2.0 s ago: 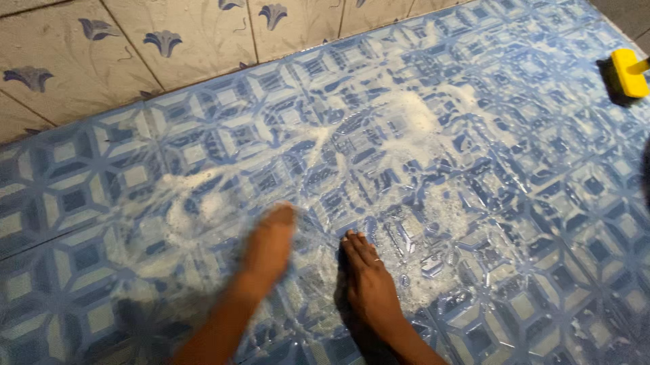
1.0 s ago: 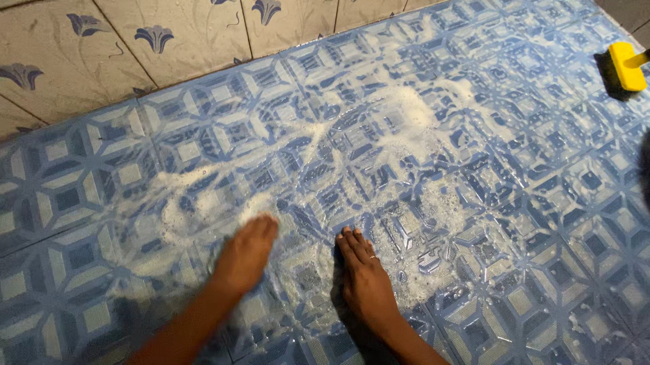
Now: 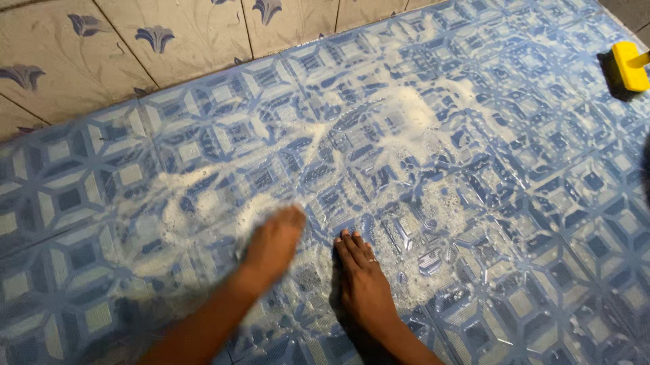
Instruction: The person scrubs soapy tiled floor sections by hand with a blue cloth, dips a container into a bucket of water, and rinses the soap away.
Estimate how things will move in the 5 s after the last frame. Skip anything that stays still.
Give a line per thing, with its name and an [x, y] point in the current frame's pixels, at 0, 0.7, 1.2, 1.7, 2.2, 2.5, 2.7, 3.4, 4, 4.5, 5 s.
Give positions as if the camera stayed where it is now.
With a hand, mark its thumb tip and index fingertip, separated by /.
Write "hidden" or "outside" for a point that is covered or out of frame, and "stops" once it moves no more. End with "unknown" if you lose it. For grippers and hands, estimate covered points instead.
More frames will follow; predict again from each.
blue scrubbing cloth: [262, 245] [259, 245] [258, 236] [251, 228] [254, 230] [268, 264] [258, 233] [282, 281] [264, 271] [261, 268] [260, 266]
left hand: [283, 237]/[299, 218] [281, 236]/[295, 215] [282, 226]/[295, 207] [271, 217]/[285, 198] [277, 218]/[291, 200] [294, 250]/[308, 228] [286, 227]/[296, 206] [316, 264]/[327, 239] [300, 256]/[308, 234] [296, 250]/[302, 229] [294, 242]/[305, 230]

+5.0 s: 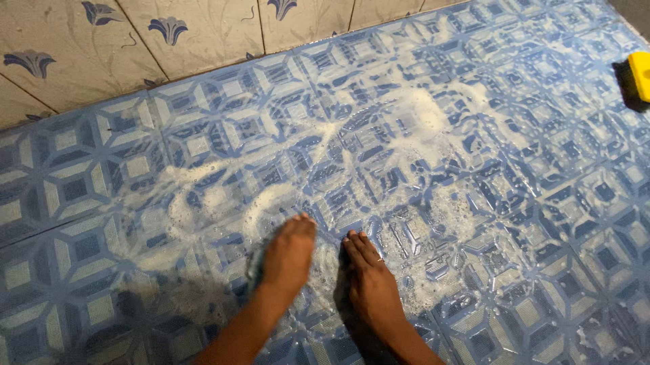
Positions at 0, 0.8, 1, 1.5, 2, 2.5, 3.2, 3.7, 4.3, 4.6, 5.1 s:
blue scrubbing cloth: [266, 262] [267, 225] [256, 228] [252, 249] [211, 228] [245, 215] [216, 227] [237, 223] [266, 207] [279, 235] [349, 272]
left hand: [301, 239]/[312, 227] [285, 240]/[274, 199] [271, 241]/[279, 205] [280, 242]/[292, 202] [247, 234]/[277, 210] [276, 222]/[307, 200] [250, 234]/[286, 211] [264, 229]/[297, 208] [293, 215]/[323, 198] [312, 235]/[339, 219] [366, 256]/[360, 194]
right hand: [362, 272]/[348, 240] [358, 271]/[347, 241] [359, 271]/[346, 240] [362, 277]/[347, 240] [361, 277]/[346, 241] [357, 270]/[345, 239] [354, 271]/[343, 239] [357, 273]/[345, 240] [356, 275]/[344, 240] [358, 268]/[349, 240] [371, 248]/[369, 223]

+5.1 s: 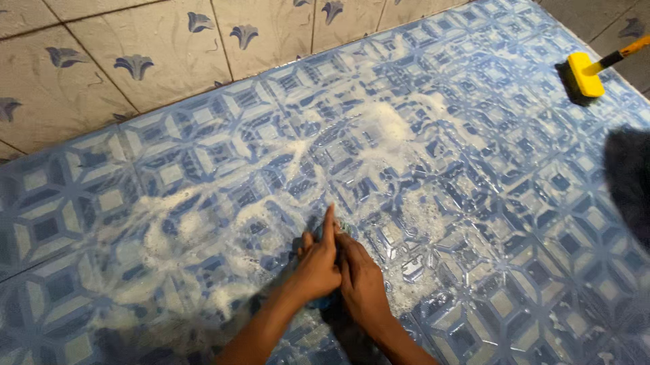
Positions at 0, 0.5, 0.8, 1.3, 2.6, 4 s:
blue scrubbing cloth: [323, 284] [340, 247] [386, 273] [400, 259] [397, 273] [404, 279]
left hand: [340, 266]/[330, 207] [306, 252]/[309, 204] [308, 258]/[320, 218] [338, 254]/[355, 223] [337, 256]/[357, 227] [327, 258]/[353, 235]
right hand: [343, 258]/[340, 234] [327, 246]/[353, 215] [371, 259]/[374, 231] [384, 246]/[386, 216] [379, 257]/[388, 227] [390, 262]/[387, 233]

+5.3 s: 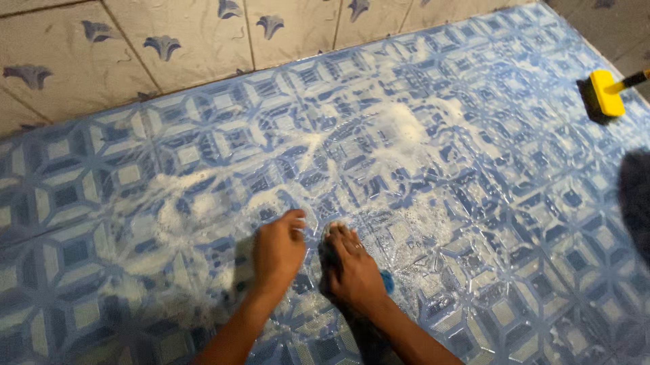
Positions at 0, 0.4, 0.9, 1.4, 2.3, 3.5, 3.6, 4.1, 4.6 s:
blue scrubbing cloth: [362, 269] [284, 255] [201, 275] [192, 239] hidden hidden hidden hidden hidden
left hand: [294, 232]/[303, 214] [225, 249]/[225, 224] [167, 234]/[156, 216] [187, 250]/[173, 216] [471, 178]/[474, 160] outside outside outside [633, 55]/[638, 39]
right hand: [334, 263]/[331, 230] [240, 248]/[251, 211] [167, 224]/[164, 206] [191, 234]/[175, 220] [493, 181]/[489, 164] outside outside outside outside

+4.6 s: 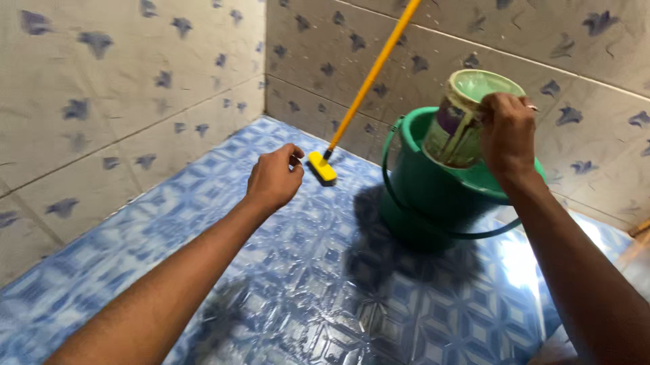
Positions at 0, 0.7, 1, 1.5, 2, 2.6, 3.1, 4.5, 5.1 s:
small green and purple plastic container: [469, 120] outside outside outside outside outside [36, 281] [513, 189] [517, 162]
left hand: [299, 168]/[299, 155] outside outside outside outside outside [146, 313]/[153, 302] [402, 194]/[405, 191] [199, 231]/[206, 222]
right hand: [485, 111]/[481, 113] [42, 322]/[48, 318] outside outside outside outside [156, 256]/[171, 233] [475, 177]/[489, 182] [218, 260]/[218, 247]

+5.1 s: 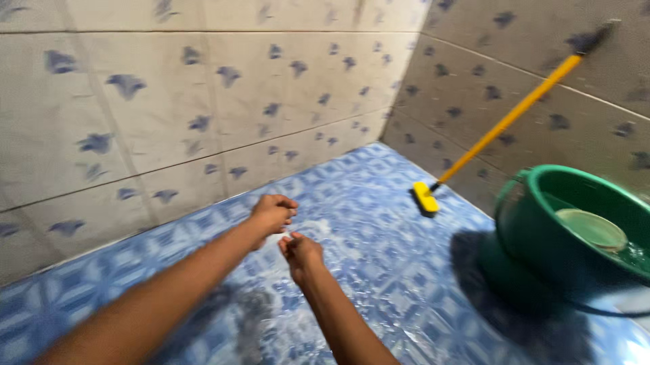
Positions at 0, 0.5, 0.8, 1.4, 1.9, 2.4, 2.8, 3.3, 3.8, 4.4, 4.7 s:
blue scrubbing cloth: outside outside outside outside outside outside [19, 267] outside [73, 241] outside [1, 267]
left hand: [291, 214]/[296, 208] [125, 280]/[134, 277] outside/[93, 343] [86, 347]/[68, 320] [42, 361]/[58, 322] [30, 308]/outside [82, 277]/[66, 258] outside [137, 254]/[130, 234] outside [76, 277]/[63, 258]
right hand: [290, 243]/[292, 233] [160, 288]/[162, 279] [120, 339]/[112, 331] [99, 338]/[86, 337] [87, 351]/[78, 337] [68, 332]/[70, 309] [84, 324]/[86, 305] [84, 327]/[84, 299] [83, 331]/[84, 300] [80, 330]/[82, 305] [86, 330]/[82, 308]

